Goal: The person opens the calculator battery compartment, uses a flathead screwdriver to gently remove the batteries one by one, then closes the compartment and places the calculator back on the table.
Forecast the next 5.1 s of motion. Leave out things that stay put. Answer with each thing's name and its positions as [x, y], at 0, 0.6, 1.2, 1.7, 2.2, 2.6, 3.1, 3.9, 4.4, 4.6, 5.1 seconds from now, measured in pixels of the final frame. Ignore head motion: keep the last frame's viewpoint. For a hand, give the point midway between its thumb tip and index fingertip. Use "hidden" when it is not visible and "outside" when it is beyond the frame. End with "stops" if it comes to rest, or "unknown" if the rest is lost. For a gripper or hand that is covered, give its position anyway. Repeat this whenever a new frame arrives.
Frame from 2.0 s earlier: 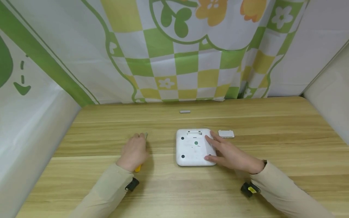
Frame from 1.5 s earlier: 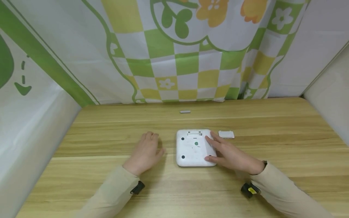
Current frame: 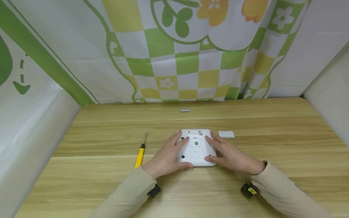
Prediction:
white battery cover: [226, 134] [226, 134] [226, 134] [223, 135] [224, 135] [223, 134] [219, 132] [204, 130] [198, 134] [195, 134] [191, 134]
right hand: [201, 146] [201, 146] [206, 142] [214, 138] [218, 137] [218, 136] [215, 133] [200, 133] [192, 136] [190, 136] [188, 136]

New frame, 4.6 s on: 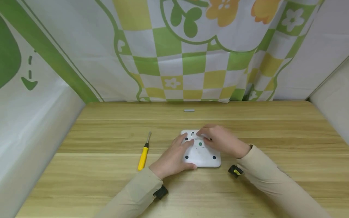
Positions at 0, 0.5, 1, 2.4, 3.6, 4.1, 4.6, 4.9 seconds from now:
right hand: [195, 137] [192, 137] [193, 135] [197, 142] [208, 143] stops

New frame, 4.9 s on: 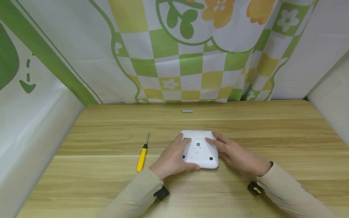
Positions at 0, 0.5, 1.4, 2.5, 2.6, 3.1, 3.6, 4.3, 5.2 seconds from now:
white calculator: [198, 149] [198, 147] [197, 143] [198, 141] [199, 141] [201, 140] [202, 139] [200, 139] [198, 137]
left hand: [189, 151] [188, 143] [190, 139] [186, 135] [186, 135] [188, 135] [190, 132] [191, 132] [184, 128]
right hand: [207, 145] [207, 144] [207, 140] [208, 128] [207, 129] [209, 127] [201, 132] [197, 133] [200, 134]

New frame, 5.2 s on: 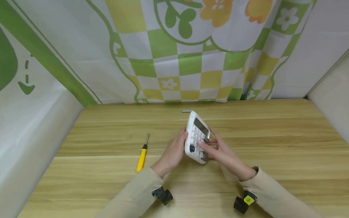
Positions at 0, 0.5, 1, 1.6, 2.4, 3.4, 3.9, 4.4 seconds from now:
white calculator: [197, 137] [195, 139] [197, 140] [197, 142] stops
left hand: [184, 128] [175, 127] [175, 132] [176, 136] [177, 139] stops
right hand: [199, 134] [198, 138] [201, 140] [204, 141] stops

